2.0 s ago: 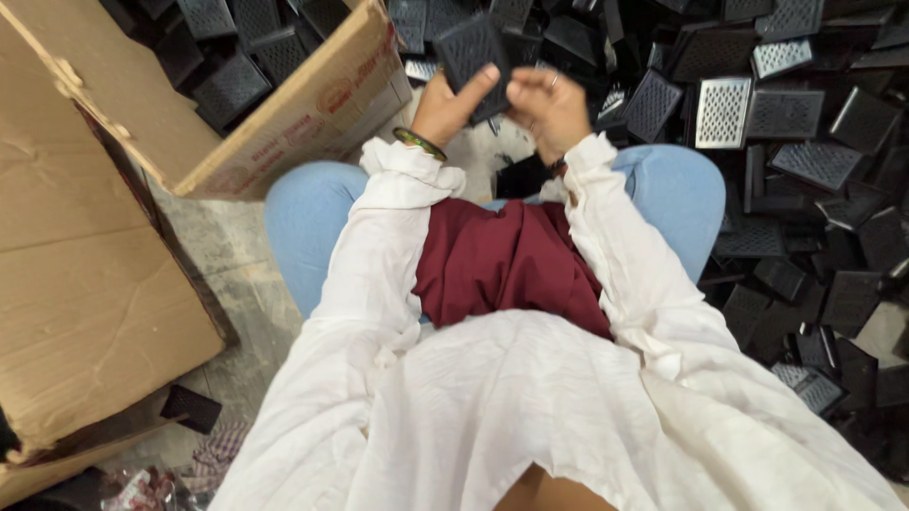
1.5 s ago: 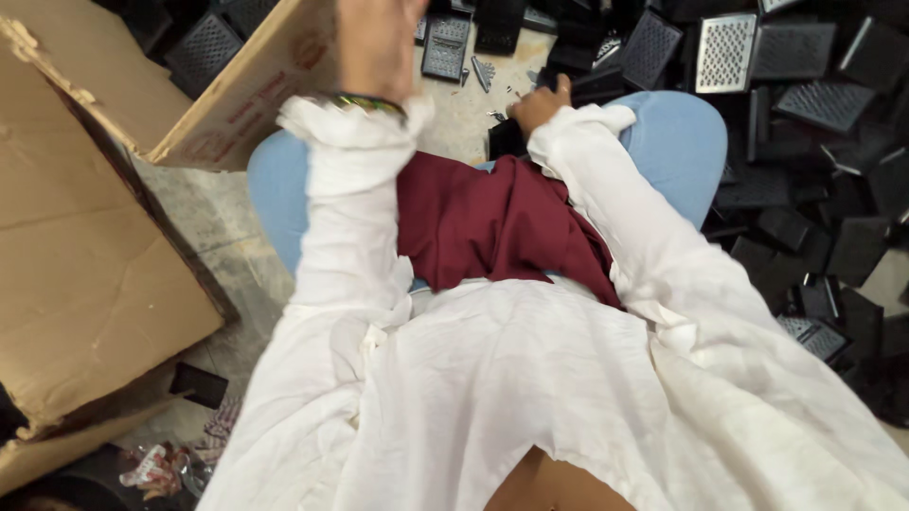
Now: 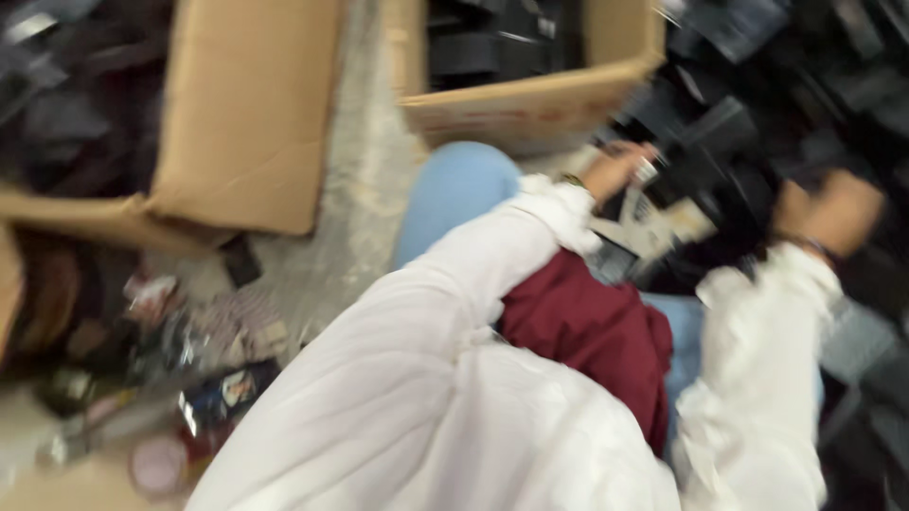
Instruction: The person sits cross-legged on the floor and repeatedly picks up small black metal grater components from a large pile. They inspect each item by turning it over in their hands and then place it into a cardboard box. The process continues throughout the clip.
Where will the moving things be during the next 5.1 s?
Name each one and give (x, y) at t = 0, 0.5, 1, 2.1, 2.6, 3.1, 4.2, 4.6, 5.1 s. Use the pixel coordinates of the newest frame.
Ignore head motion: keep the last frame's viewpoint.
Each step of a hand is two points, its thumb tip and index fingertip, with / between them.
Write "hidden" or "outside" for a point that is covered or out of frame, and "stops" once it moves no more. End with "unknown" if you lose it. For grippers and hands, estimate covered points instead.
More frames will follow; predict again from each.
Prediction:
black perforated grater piece: hidden (630, 149) (630, 155) (629, 186) (619, 193) (620, 154) hidden hidden hidden
black perforated grater piece: hidden hidden hidden hidden hidden hidden (609, 172) (604, 199) (638, 179)
left hand: (666, 138)/(667, 151) (673, 136)/(651, 139) (671, 159)/(651, 153) (632, 121)/(651, 153) (652, 162)/(649, 162) (642, 148)/(636, 135) (623, 146)/(628, 131) (646, 163)/(644, 181) (650, 150)/(651, 156)

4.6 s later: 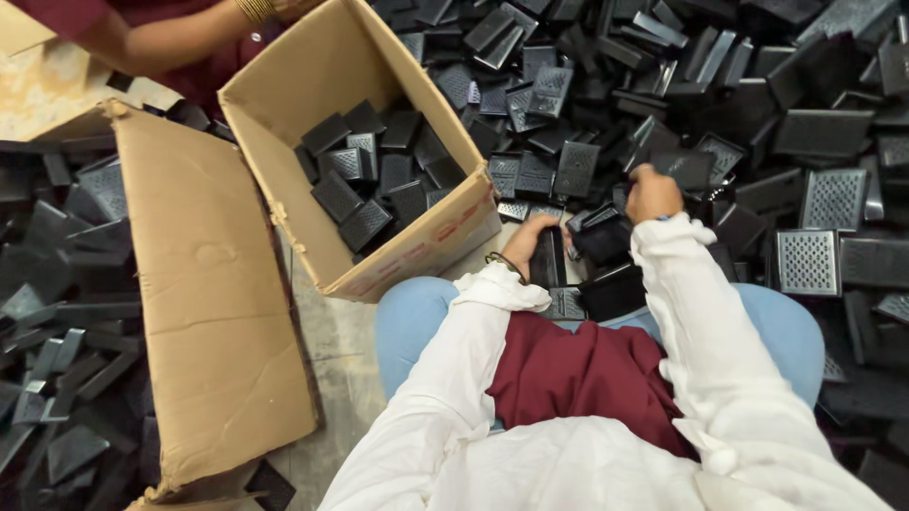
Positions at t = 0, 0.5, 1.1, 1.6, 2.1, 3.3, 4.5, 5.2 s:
black perforated grater piece: (548, 257) (561, 229) (557, 234) (541, 224) (541, 236) hidden hidden hidden
black perforated grater piece: hidden hidden hidden hidden hidden (532, 244) (551, 230) (549, 231)
left hand: (560, 214)/(569, 226) (556, 204)/(561, 206) (557, 203)/(556, 194) (533, 196)/(537, 180) (532, 207)/(530, 209) (536, 212)/(529, 196) (518, 184)/(552, 195) (545, 203)/(545, 188)
right hand: (629, 186)/(631, 171) (555, 242)/(581, 214) (547, 254)/(556, 225) (575, 234)/(565, 228) (571, 242)/(571, 228) (649, 182)/(641, 167) (557, 253)/(563, 229) (568, 240)/(568, 222)

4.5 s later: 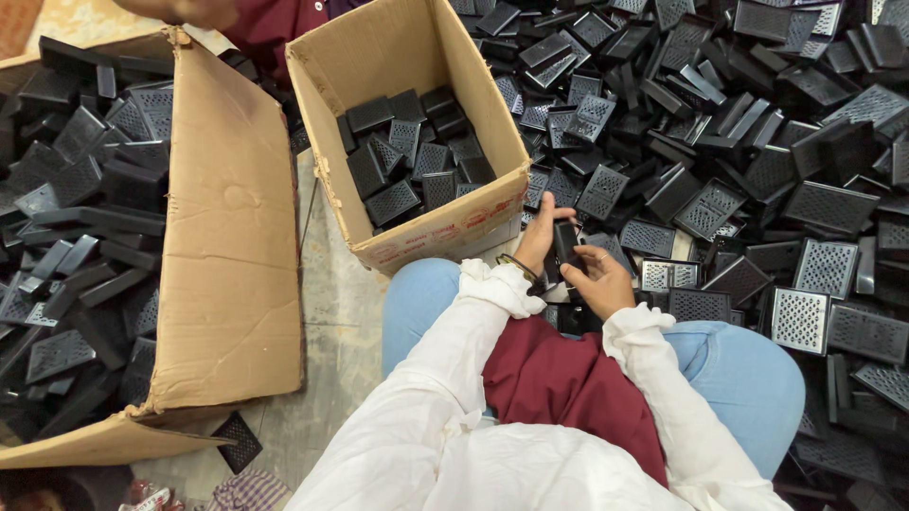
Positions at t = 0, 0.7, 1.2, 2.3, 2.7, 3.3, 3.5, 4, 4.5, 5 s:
black perforated grater piece: (565, 247) (564, 247) (588, 228) hidden hidden hidden hidden hidden hidden hidden
left hand: (543, 197)/(572, 215) (565, 220)/(568, 206) (583, 234)/(579, 227) unknown
right hand: (567, 270)/(577, 249) (581, 259)/(583, 243) (613, 246)/(614, 237) unknown

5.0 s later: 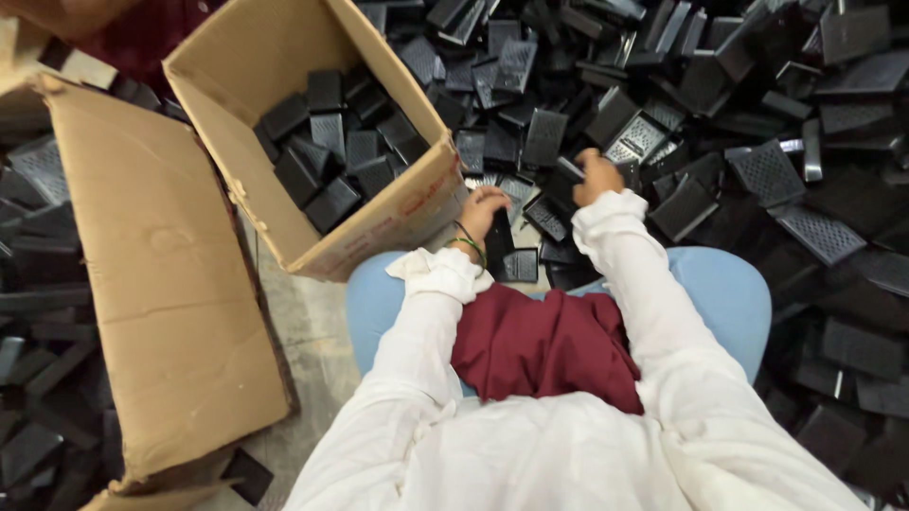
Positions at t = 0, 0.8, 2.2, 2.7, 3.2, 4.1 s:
black perforated grater piece: (497, 234) (516, 205) (534, 176) (530, 175) (555, 217) (339, 127)
black rectangular grater half: (518, 265) (518, 265) (518, 265) (518, 265) (518, 265) (503, 255)
left hand: (507, 192)/(504, 185) (518, 191)/(520, 191) (537, 204)/(532, 195) (530, 205)/(532, 205) (539, 235)/(538, 228) (454, 152)/(472, 155)
right hand: (571, 180)/(573, 149) (512, 224)/(534, 199) (558, 194)/(561, 186) (559, 192)/(550, 184) (573, 183)/(567, 174) (508, 273)/(492, 226)

